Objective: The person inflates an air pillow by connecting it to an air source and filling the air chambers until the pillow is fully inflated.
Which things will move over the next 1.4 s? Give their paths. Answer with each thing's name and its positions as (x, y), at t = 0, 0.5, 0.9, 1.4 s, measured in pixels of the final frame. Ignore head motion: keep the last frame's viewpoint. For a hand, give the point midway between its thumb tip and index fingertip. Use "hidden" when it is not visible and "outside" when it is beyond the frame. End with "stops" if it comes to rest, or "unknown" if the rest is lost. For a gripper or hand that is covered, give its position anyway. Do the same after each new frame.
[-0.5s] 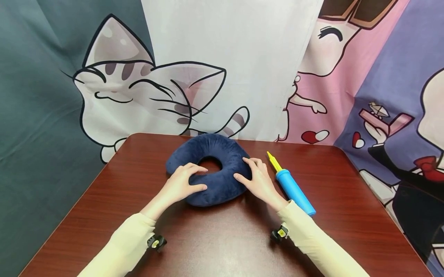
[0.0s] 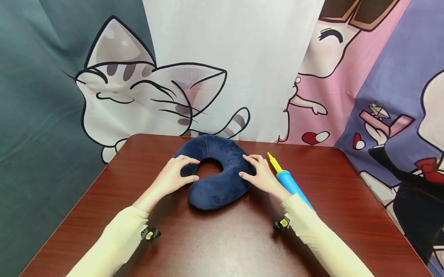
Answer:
left hand: (198, 171) (191, 164) (190, 160) unknown

